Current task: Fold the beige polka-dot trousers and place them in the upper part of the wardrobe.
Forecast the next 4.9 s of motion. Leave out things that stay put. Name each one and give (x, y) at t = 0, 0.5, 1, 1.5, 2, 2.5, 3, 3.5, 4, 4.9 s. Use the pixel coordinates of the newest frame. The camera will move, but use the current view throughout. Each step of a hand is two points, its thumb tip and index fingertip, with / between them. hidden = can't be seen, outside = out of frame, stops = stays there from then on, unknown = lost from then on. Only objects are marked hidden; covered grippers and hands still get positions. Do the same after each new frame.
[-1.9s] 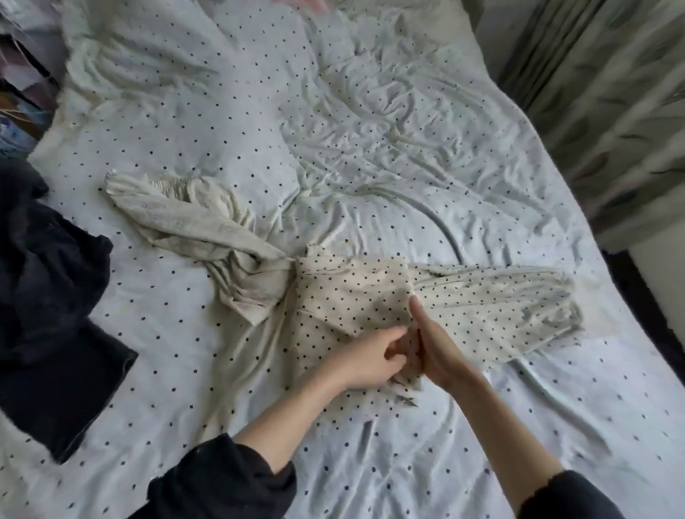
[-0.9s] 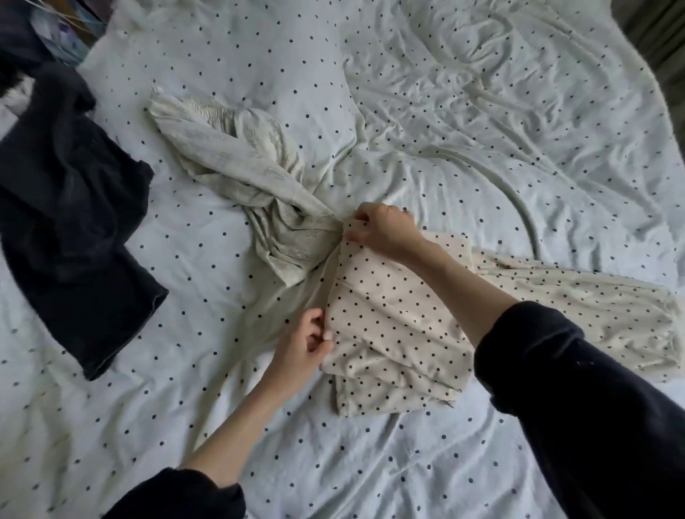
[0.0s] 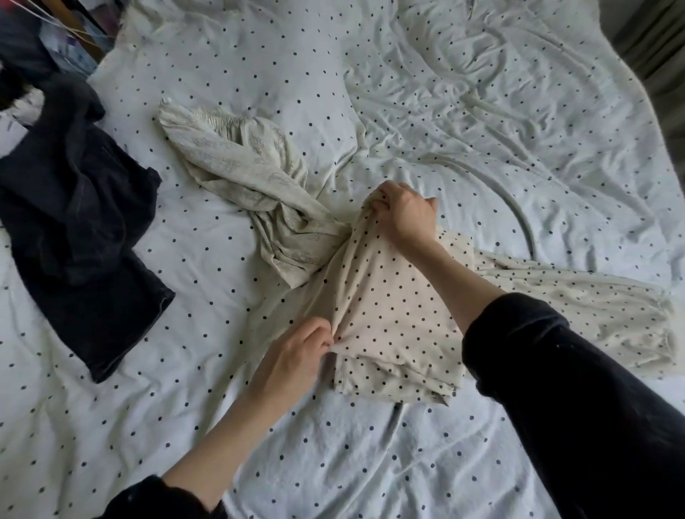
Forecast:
beige polka-dot trousers: (412, 310) (452, 310) (458, 313) (535, 309) (532, 338) (504, 312) (582, 306) (547, 356) (564, 357) hidden
left hand: (327, 340)/(328, 346) (339, 289)/(330, 273) (365, 292)/(363, 264) (552, 308)/(532, 261) (488, 321)/(456, 301) (481, 290)/(469, 261) outside/(681, 313) (546, 324)/(519, 305) (558, 334)/(550, 319) unknown
right hand: (381, 197)/(376, 197) (410, 305)/(417, 275) (417, 313)/(426, 286) (592, 302)/(544, 294) (609, 337)/(610, 317) (480, 336)/(495, 274) (666, 327)/(629, 335) (635, 347)/(642, 349) (657, 352)/(656, 351) unknown

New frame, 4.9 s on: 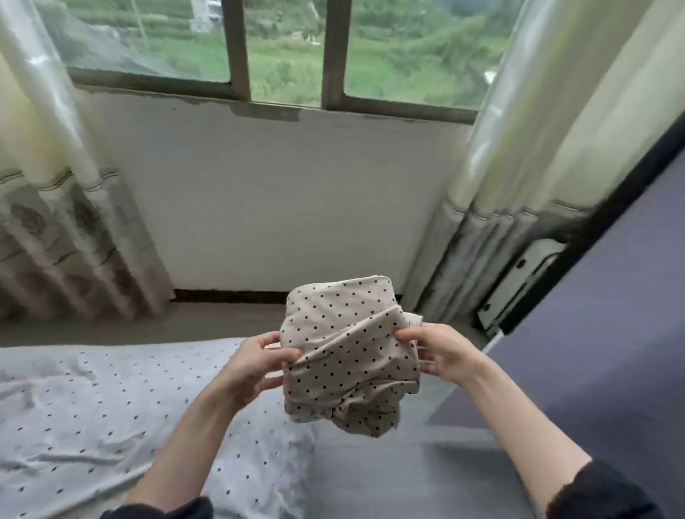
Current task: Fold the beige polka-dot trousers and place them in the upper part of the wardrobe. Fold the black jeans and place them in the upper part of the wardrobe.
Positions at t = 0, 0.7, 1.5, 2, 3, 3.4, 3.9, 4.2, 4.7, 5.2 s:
beige polka-dot trousers: (348, 353) outside hidden hidden hidden hidden hidden hidden hidden hidden
left hand: (309, 360)/(304, 341) outside unknown
right hand: (393, 339)/(393, 334) outside unknown

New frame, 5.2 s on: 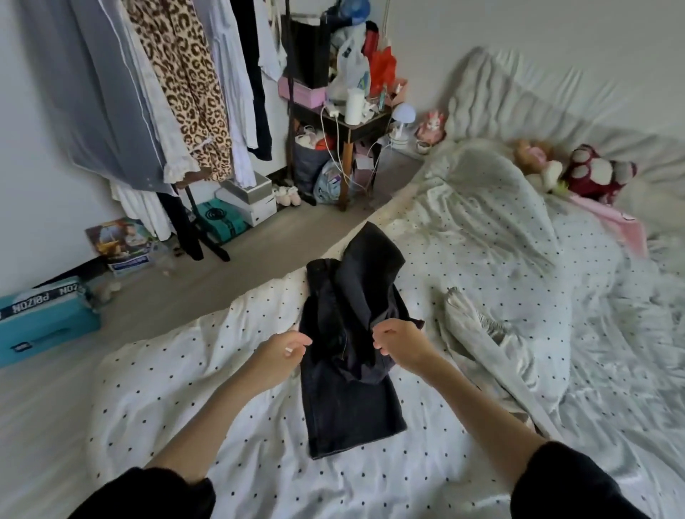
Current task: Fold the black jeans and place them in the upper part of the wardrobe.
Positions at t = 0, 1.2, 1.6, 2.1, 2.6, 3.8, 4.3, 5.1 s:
black jeans: (351, 337) (351, 337) (351, 337) (370, 343) (378, 346) (473, 377) outside outside
left hand: (301, 342)/(314, 339) (396, 343)/(382, 344) (353, 346)/(350, 359) (315, 328)/(294, 337) (360, 343)/(364, 341) (483, 377)/(485, 380) outside outside
right hand: (386, 347)/(381, 356) (433, 337)/(430, 329) (407, 373)/(408, 356) (374, 374)/(375, 362) (356, 292)/(375, 321) (655, 370)/(645, 375) outside outside

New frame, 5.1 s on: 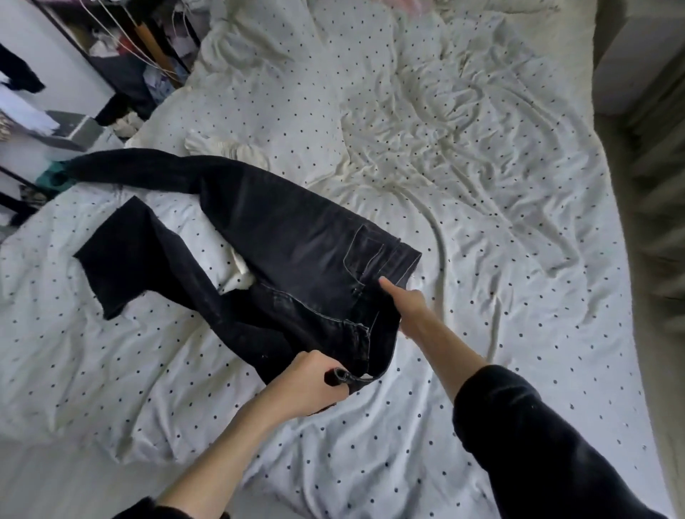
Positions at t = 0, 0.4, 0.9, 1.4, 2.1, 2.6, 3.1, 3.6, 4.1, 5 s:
black jeans: (273, 268) (346, 234) (481, 282) (451, 291) (379, 318) (337, 316) (325, 339) (336, 344) (287, 345) (268, 331)
left hand: (342, 382)/(330, 392) (462, 352)/(469, 357) (679, 465)/(676, 445) (428, 390)/(419, 356) (283, 325)/(296, 314) (227, 292)/(258, 272) (195, 402)/(219, 390) (165, 349)/(176, 324) (149, 317)/(155, 319) (104, 261)/(116, 244)
right hand: (377, 282)/(379, 295) (474, 226)/(475, 222) (632, 310)/(628, 305) (516, 360)/(534, 331) (349, 387)/(357, 341) (329, 390)/(318, 368) (317, 405)/(315, 411) (251, 328)/(265, 314) (202, 331)/(225, 340) (213, 275)/(216, 261)

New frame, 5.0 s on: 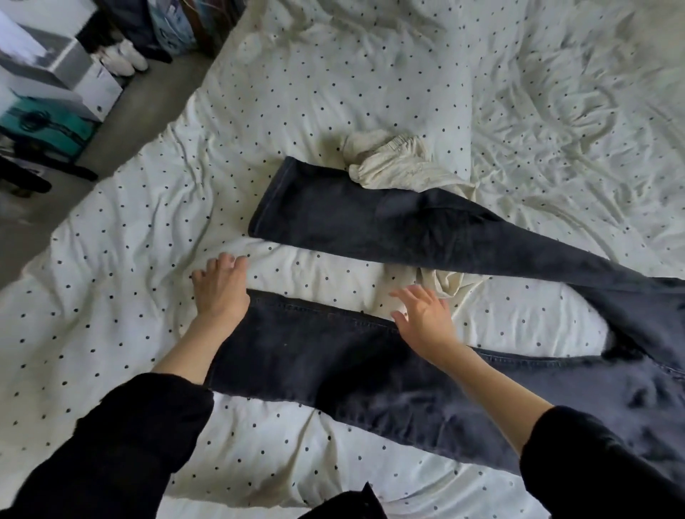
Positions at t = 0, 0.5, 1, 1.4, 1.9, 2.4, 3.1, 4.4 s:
black jeans: (471, 385) (502, 255) (524, 254) (497, 261) (512, 278) (512, 278) (512, 278) (554, 407)
left hand: (233, 283)/(242, 259) (283, 236)/(292, 227) (314, 123)/(308, 133) (289, 117)/(283, 126) (341, 252)/(342, 224) (368, 245)/(364, 217) (539, 399)/(549, 366) outside
right hand: (395, 313)/(391, 293) (423, 249)/(416, 244) (486, 207)/(497, 222) (458, 173)/(454, 180) (416, 302)/(430, 261) (411, 251)/(412, 229) (617, 450)/(632, 407) outside

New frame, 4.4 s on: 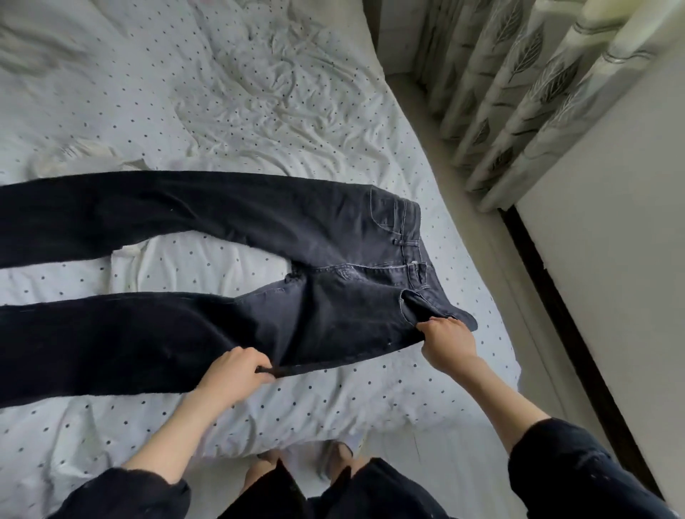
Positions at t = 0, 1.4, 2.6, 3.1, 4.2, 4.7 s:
black jeans: (268, 289) (270, 258) (240, 229) (197, 228) (193, 242) (178, 241)
left hand: (275, 373)/(272, 374) (260, 191)/(254, 195) (50, 281)/(63, 275) outside outside outside
right hand: (433, 335)/(420, 332) (382, 199)/(384, 193) (124, 276)/(114, 248) (63, 241)/(71, 241) (59, 228)/(69, 212) (13, 234)/(37, 223)

